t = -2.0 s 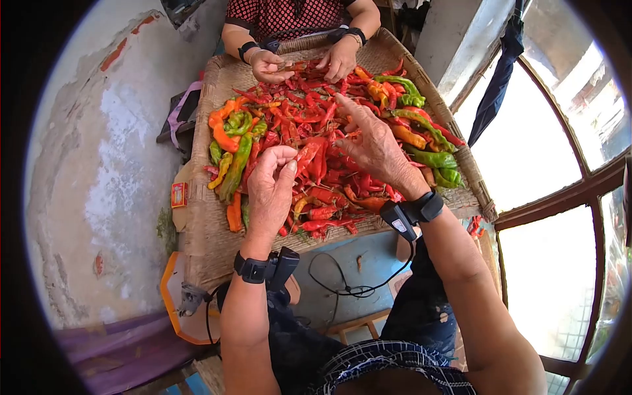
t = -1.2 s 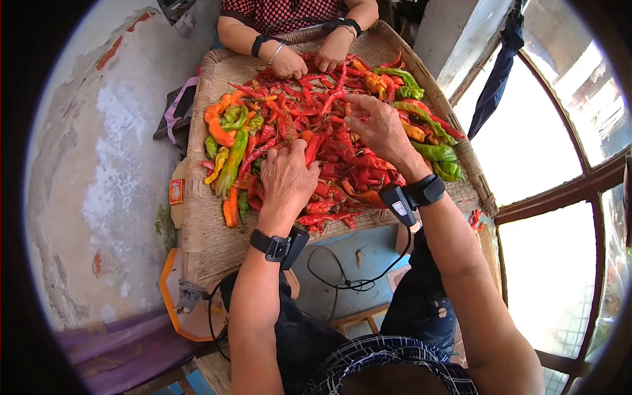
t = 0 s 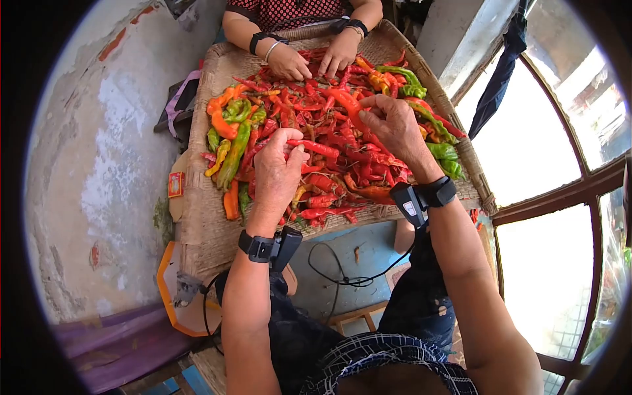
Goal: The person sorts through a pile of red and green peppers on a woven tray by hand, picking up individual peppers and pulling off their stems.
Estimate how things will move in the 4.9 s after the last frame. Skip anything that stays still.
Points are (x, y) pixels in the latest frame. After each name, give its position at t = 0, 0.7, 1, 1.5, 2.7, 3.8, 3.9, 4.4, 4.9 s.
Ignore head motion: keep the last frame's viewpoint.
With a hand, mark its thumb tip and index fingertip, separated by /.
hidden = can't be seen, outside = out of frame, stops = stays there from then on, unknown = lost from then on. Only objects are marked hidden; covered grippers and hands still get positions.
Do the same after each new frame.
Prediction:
slender red pepper: (315, 148) (301, 166) (303, 137) (332, 108) hidden hidden hidden hidden hidden
long red pepper: hidden hidden hidden hidden (286, 140) (268, 162) (278, 153) (336, 88) hidden
left hand: (300, 147)/(300, 136) (289, 148)/(288, 138) (283, 134)/(285, 125) (282, 157)/(283, 140) (271, 152)/(269, 141) (266, 152)/(261, 142) (276, 147)/(271, 137) (258, 152)/(260, 145) (259, 142)/(253, 133)
right hand: (359, 127)/(359, 118) (345, 121)/(348, 115) (323, 133)/(322, 113) (353, 106)/(354, 88) (316, 142)/(313, 129) (297, 160)/(298, 144) (288, 170)/(289, 152) (334, 107)/(340, 103) (322, 149)/(319, 136)

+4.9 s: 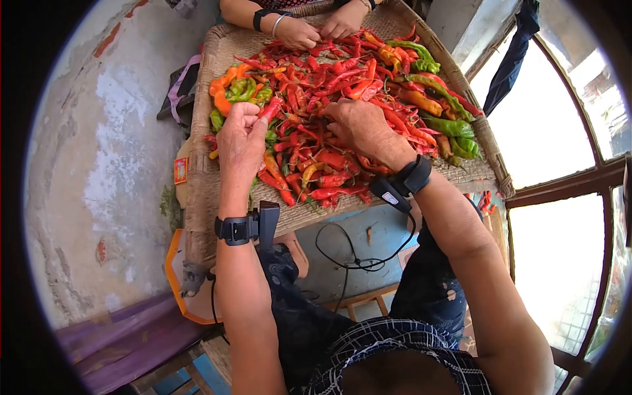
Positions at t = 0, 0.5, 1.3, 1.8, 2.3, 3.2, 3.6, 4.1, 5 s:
shriveled dark red pepper: hidden hidden hidden (313, 135) (299, 116) hidden hidden hidden hidden
left hand: (264, 120)/(257, 111) (264, 112)/(263, 103) (300, 141)/(292, 131) (299, 140)/(294, 130) (292, 118)/(288, 108) (303, 124)/(302, 116) (276, 108)/(271, 95) (283, 110)/(278, 99) (295, 125)/(289, 114)
right hand: (332, 125)/(329, 112) (358, 80)/(350, 74) (347, 79)/(355, 47) (338, 90)/(326, 72) (317, 129)/(315, 119) (335, 132)/(332, 129) (355, 70)/(360, 56) (331, 105)/(336, 104) (337, 97)/(330, 75)

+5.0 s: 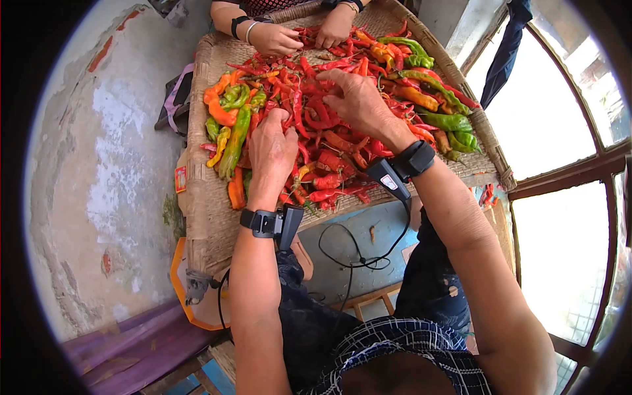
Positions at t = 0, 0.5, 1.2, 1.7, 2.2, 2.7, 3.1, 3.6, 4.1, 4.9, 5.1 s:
small red pepper: hidden (266, 102) (265, 101) (260, 102) (298, 114) (280, 97) (282, 99) (295, 115) (285, 105) hidden hidden
left hand: (290, 129)/(283, 118) (271, 108)/(270, 99) (270, 108)/(269, 102) (263, 108)/(262, 102) (308, 114)/(301, 106) (290, 106)/(290, 104) (290, 107)/(292, 105) (311, 124)/(308, 117) (293, 112)/(296, 111) (271, 111)/(272, 105) (269, 112)/(269, 107)
right hand: (330, 98)/(321, 76) (324, 122)/(325, 110) (335, 81)/(334, 67) (309, 125)/(293, 110) (316, 114)/(319, 109) (337, 100)/(335, 97) (316, 107)/(314, 88) (334, 91)/(338, 90) (314, 129)/(316, 126) (299, 140)/(300, 122) (299, 132)/(304, 127)

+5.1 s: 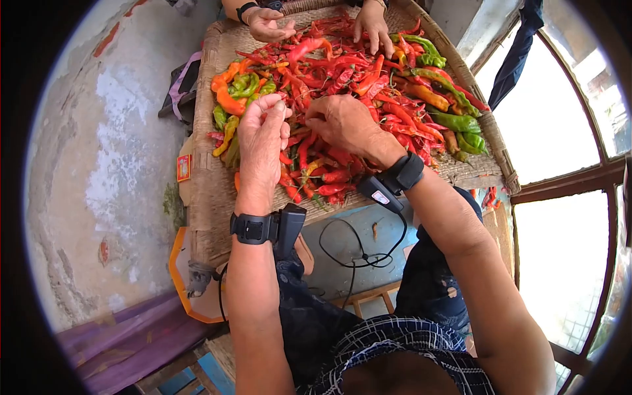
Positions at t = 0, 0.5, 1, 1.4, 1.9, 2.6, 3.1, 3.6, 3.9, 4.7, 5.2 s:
pointed red pepper: hidden hidden hidden hidden hidden hidden hidden hidden hidden (292, 133) (332, 73)
left hand: (281, 101)/(281, 97) (289, 101)/(290, 96) (302, 104)/(304, 100) (302, 103)/(304, 100) (299, 105)/(300, 100) (311, 110)/(314, 108) (316, 108)/(316, 104) (314, 109)/(314, 104) (315, 109)/(314, 104) (271, 90)/(284, 80) (293, 136)/(286, 119)
right hand: (310, 124)/(315, 119) (348, 119)/(346, 105) (351, 88)/(347, 79) (329, 121)/(331, 101) (332, 75)/(328, 59) (367, 110)/(357, 93) (348, 131)/(342, 110) (364, 72)/(368, 50) (364, 112)/(360, 90) (300, 150)/(301, 141) (349, 74)/(352, 56)

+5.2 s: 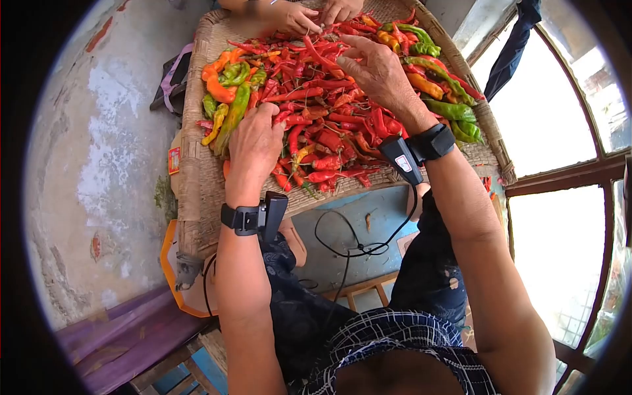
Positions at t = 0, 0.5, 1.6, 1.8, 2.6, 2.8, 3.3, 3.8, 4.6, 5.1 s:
pointed red pepper: (322, 57) (308, 67) (308, 67) (308, 67) hidden hidden hidden hidden hidden hidden
straight red pepper: (296, 95) (296, 95) (304, 95) (306, 95) (297, 87) (304, 85) (332, 45) hidden hidden hidden
left hand: (283, 123)/(276, 106) (292, 111)/(287, 101) (311, 110)/(309, 108) (289, 94)/(287, 88) (277, 99)/(275, 97) (281, 97)/(280, 95) (249, 122)/(243, 110) (268, 104)/(261, 90) (292, 124)/(286, 113) (266, 75)/(269, 76)
right hand: (339, 59)/(343, 41) (319, 111)/(311, 87) (306, 111)/(302, 99) (322, 99)/(322, 92) (331, 81)/(323, 64) (325, 76)/(318, 39) (334, 64)/(336, 39) (298, 112)/(297, 102) (341, 61)/(348, 47) (316, 113)/(306, 97)

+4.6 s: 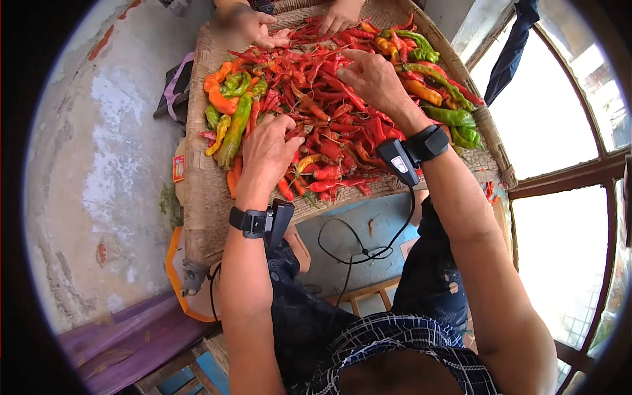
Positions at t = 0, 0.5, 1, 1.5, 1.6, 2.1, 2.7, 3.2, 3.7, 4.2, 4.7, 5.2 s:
short red pepper: hidden hidden hidden (276, 93) (280, 86) (305, 98) hidden hidden hidden hidden hidden hidden
large bright red pepper: hidden hidden hidden hidden hidden hidden hidden (341, 70) (318, 67) (370, 86) (320, 78) (320, 78)
left hand: (293, 134)/(288, 124) (266, 87)/(269, 88) (276, 121)/(270, 106) (269, 98)/(267, 89) (273, 92)/(268, 83) (297, 102)/(295, 97) (294, 82)/(280, 65) (322, 105)/(318, 93) (321, 96)/(314, 85) (366, 115)/(356, 109) (311, 85)/(296, 70) (355, 112)/(350, 108)
right hand: (340, 72)/(346, 56) (316, 123)/(306, 107) (330, 75)/(327, 45) (326, 123)/(323, 113) (323, 127)/(324, 119) (352, 103)/(359, 96) (351, 103)/(352, 88) (348, 88)/(353, 86) (373, 139)/(385, 127) (368, 101)/(377, 108) (392, 122)/(399, 113) (381, 111)/(377, 102)

